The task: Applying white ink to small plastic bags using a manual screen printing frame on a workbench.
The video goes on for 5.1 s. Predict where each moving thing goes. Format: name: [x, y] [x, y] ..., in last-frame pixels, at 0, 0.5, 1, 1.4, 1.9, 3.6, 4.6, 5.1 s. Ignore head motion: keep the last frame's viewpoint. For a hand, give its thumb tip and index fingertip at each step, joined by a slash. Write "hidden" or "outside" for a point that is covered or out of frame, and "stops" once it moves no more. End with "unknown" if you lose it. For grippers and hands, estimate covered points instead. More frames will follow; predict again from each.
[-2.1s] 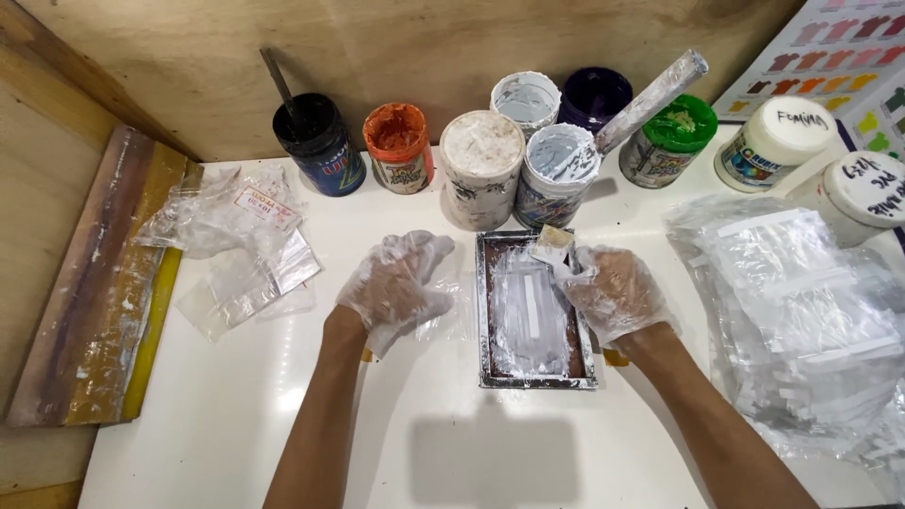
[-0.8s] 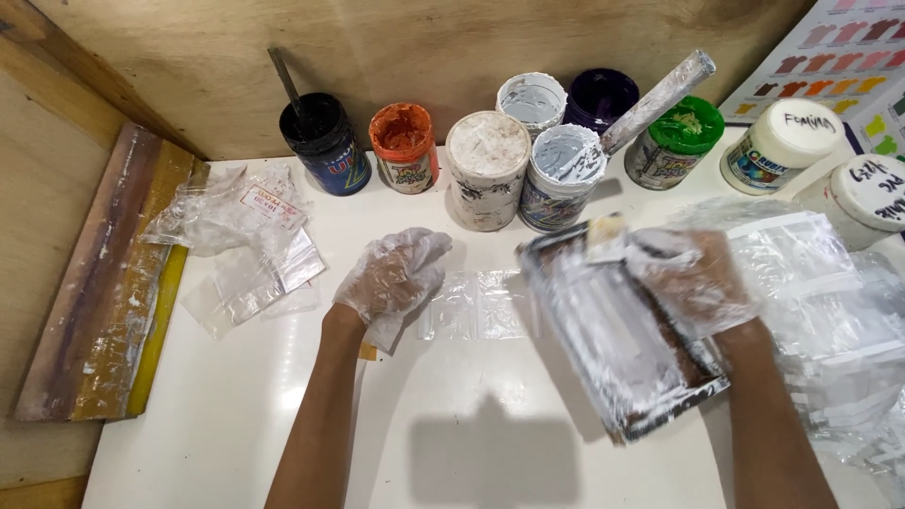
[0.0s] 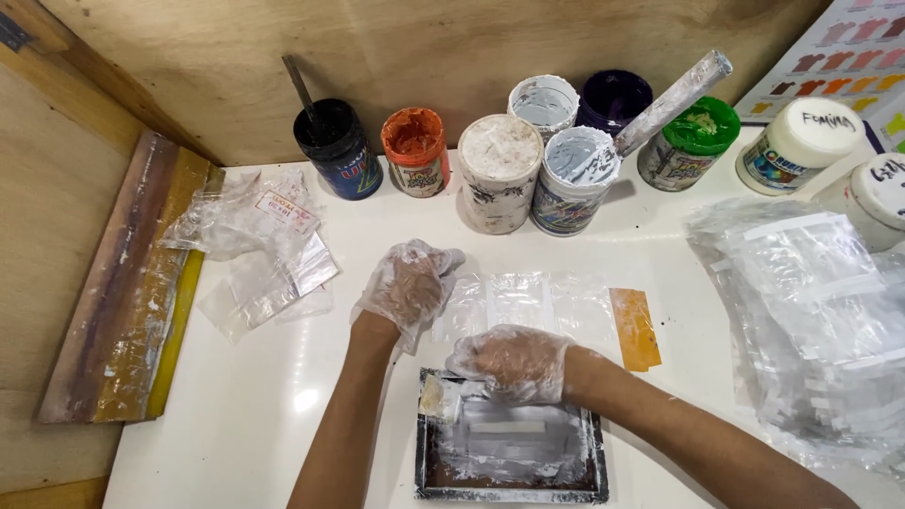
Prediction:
clear plastic bag strip with white stripes: [516, 304] [494, 311] [520, 296] [611, 302] [807, 275] outside [819, 311] hidden
left hand: [414, 262]/[430, 238] [461, 280]/[465, 265] [501, 247]/[513, 200] [526, 308]/[531, 262] [693, 291]/[686, 242] [724, 315]/[746, 307] [543, 317]/[540, 308] [544, 263]/[550, 259]
right hand: [485, 378]/[471, 366] [513, 287]/[496, 282] [553, 368]/[525, 331] [692, 230]/[608, 231] [870, 153]/[835, 173] [866, 93]/[821, 104] [518, 211]/[540, 112] [502, 199]/[522, 190]

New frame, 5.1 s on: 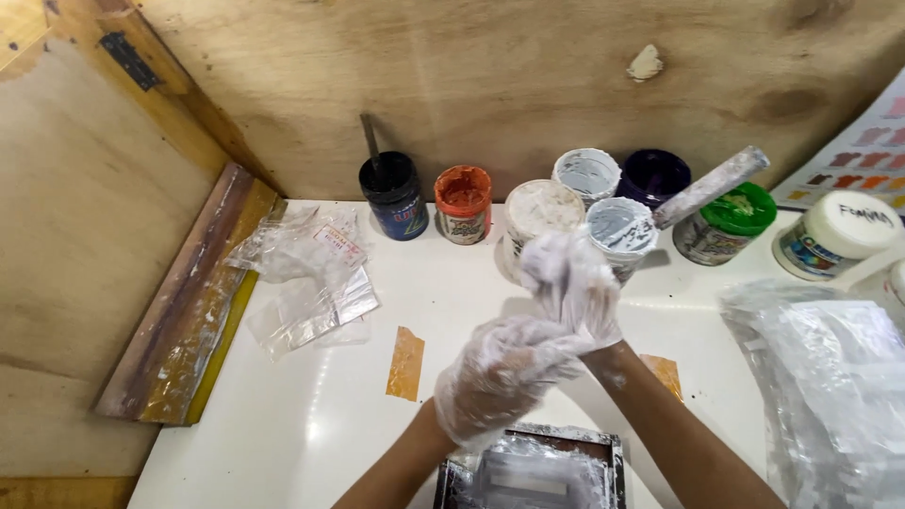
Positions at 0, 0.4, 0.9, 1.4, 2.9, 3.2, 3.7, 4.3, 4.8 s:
clear plastic bag strip: [301, 311] [301, 311] [323, 303] [322, 294] [480, 334] [489, 312] [507, 328] [521, 326] [534, 324]
left hand: [587, 319]/[593, 315] [355, 294]/[359, 277] [314, 315]/[304, 310] [299, 304]/[294, 299] [394, 283]/[421, 275] [376, 270]/[400, 241] [424, 279]/[415, 257] [455, 299]/[435, 266] [463, 297]/[441, 267]
right hand: [564, 253]/[582, 247] [608, 244]/[618, 256] [604, 239]/[609, 253] [592, 241]/[590, 255] [501, 312]/[496, 297] [520, 302]/[517, 289] [554, 303]/[547, 294] [567, 298]/[562, 294] [574, 299]/[569, 297]

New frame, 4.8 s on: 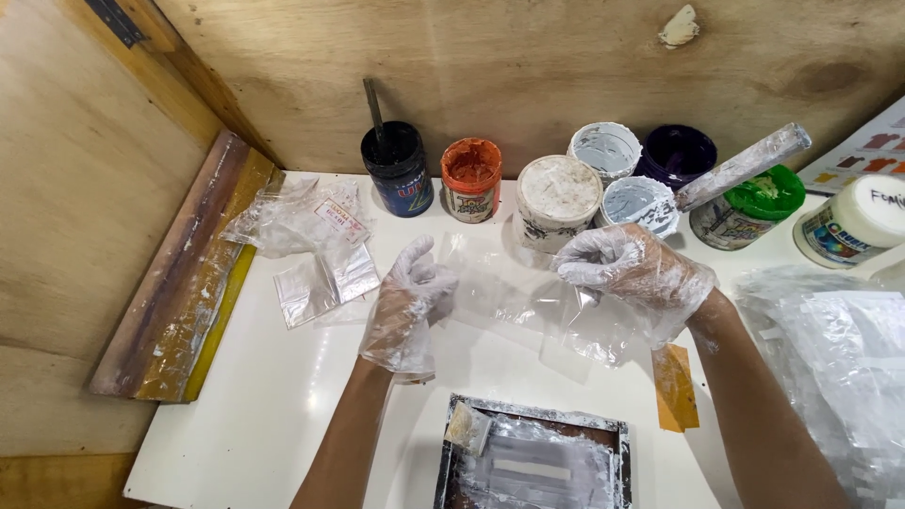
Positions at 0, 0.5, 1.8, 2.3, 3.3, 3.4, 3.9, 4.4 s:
clear plastic bag strip: [526, 301] [524, 301] [541, 341] [543, 340] [541, 339] [539, 338] [575, 339] [575, 339]
left hand: [453, 274]/[429, 244] [433, 259]/[438, 273] [451, 320]/[450, 294] [453, 317]/[451, 290] [447, 324]/[436, 272] [443, 316]/[427, 266] [459, 289]/[438, 240] [588, 302]/[595, 265]
right hand: [568, 274]/[563, 272] [573, 276]/[572, 275] [632, 346]/[612, 331] [643, 345]/[627, 329] [623, 346]/[657, 334] [627, 337]/[628, 321] [601, 225]/[573, 196] [724, 151]/[652, 87]

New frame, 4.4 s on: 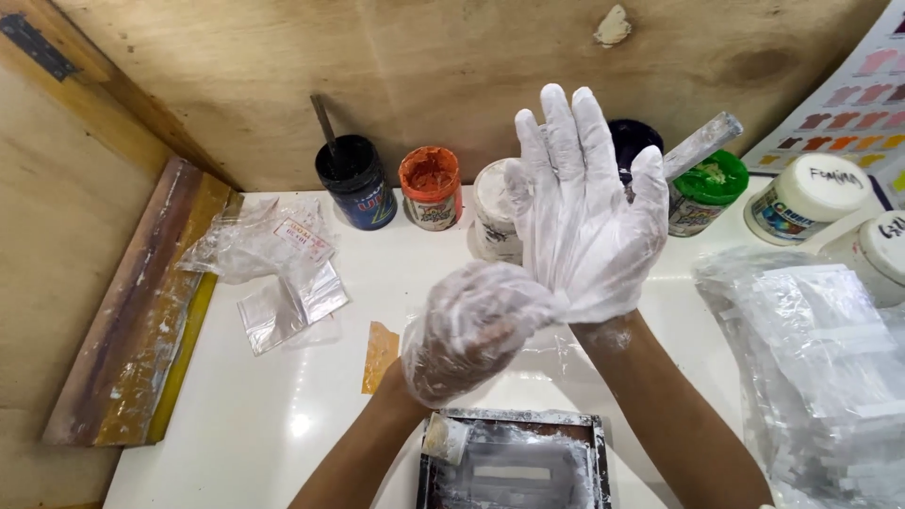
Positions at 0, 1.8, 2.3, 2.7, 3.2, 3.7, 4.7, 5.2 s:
left hand: [542, 309]/[543, 272] [611, 319]/[585, 306] [525, 263]/[526, 241] [480, 278]/[478, 291] [510, 292]/[508, 298] [528, 281]/[522, 289] [578, 319]/[567, 324] [527, 316]/[552, 319]
right hand: [647, 154]/[579, 95] [583, 231]/[562, 131] [731, 174]/[644, 96] [684, 178]/[596, 119] [744, 183]/[620, 103] [735, 184]/[611, 106] [771, 175]/[658, 102] [759, 173]/[647, 113]

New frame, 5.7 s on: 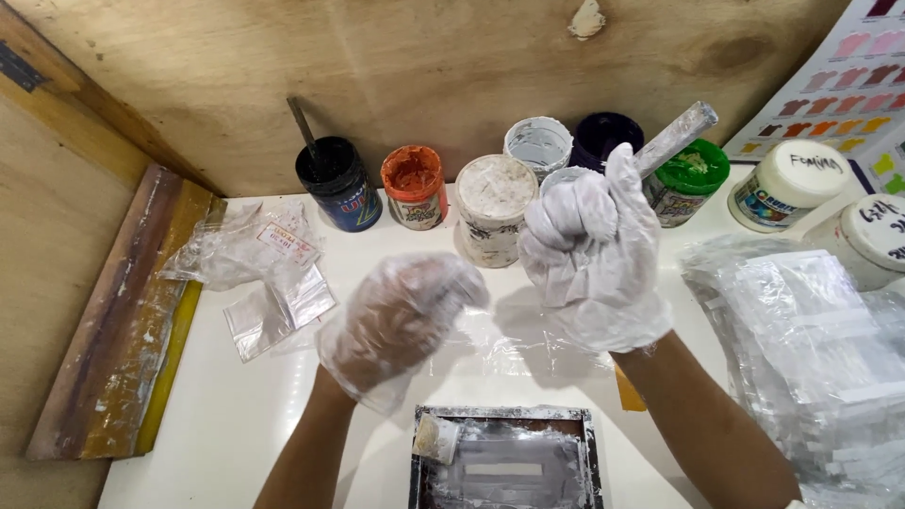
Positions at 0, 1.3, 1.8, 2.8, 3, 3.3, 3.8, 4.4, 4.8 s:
clear plastic bag strip: [509, 348] [509, 348] [509, 348] [509, 339] [512, 339] [518, 336] [488, 346] stops
left hand: [455, 288]/[476, 293] [459, 356]/[469, 332] [396, 293]/[404, 291] [322, 295]/[309, 277] [313, 292]/[311, 278] [330, 299]/[312, 285] [402, 286]/[378, 302] [413, 312]/[405, 301] [404, 312]/[403, 308]
right hand: [622, 149]/[603, 235] [468, 253]/[473, 264] [466, 421]/[476, 404] [444, 366]/[428, 359] [440, 366]/[434, 365] [422, 391]/[418, 359] [536, 309]/[512, 312] [584, 324]/[592, 308] [592, 327]/[593, 313]

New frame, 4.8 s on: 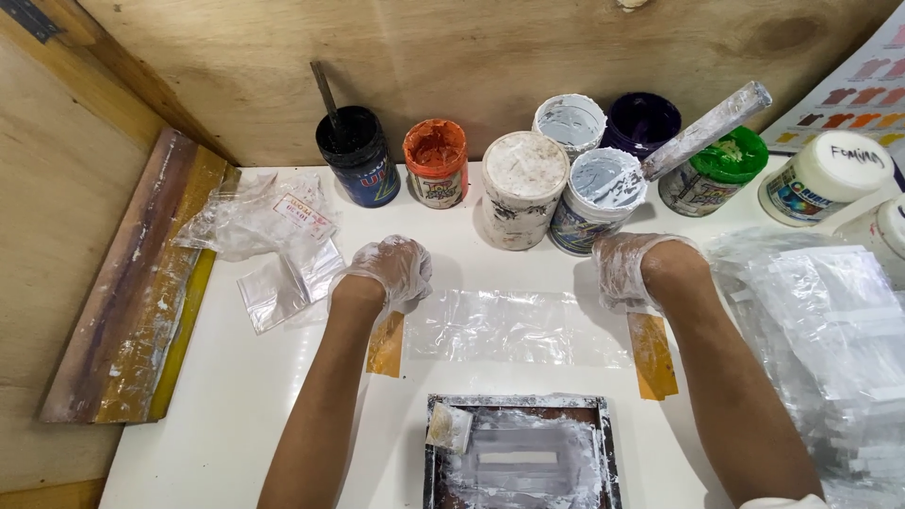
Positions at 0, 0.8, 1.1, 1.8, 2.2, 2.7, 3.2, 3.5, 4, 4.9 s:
small ink-stained screen printing frame: [520, 455] [521, 458] [504, 433] [496, 314] [498, 286] [489, 302] [485, 303] [483, 302] [407, 278] [414, 318]
small squeegee: [450, 427] [450, 427] [445, 376] [503, 222] [514, 198] [520, 215] [519, 231] [518, 234] [596, 153] [488, 212]
clear plastic bag strip: [518, 327] [594, 337] stops
left hand: [421, 289]/[420, 285] [415, 208]/[394, 228] [417, 224]/[400, 215] [387, 251]/[371, 200] [415, 218]/[408, 174] [394, 220]/[402, 199] [364, 293]/[360, 268] [354, 285]/[351, 258] [307, 245]/[308, 210] [354, 262]/[353, 267]
right hand: [616, 312]/[616, 298] [498, 398]/[497, 404] [466, 357]/[481, 366] [527, 280]/[530, 286] [531, 239]/[548, 258] [553, 185]/[545, 163] [530, 222]/[526, 210] [527, 224]/[533, 224] [609, 147]/[600, 154] [499, 216]/[496, 202]

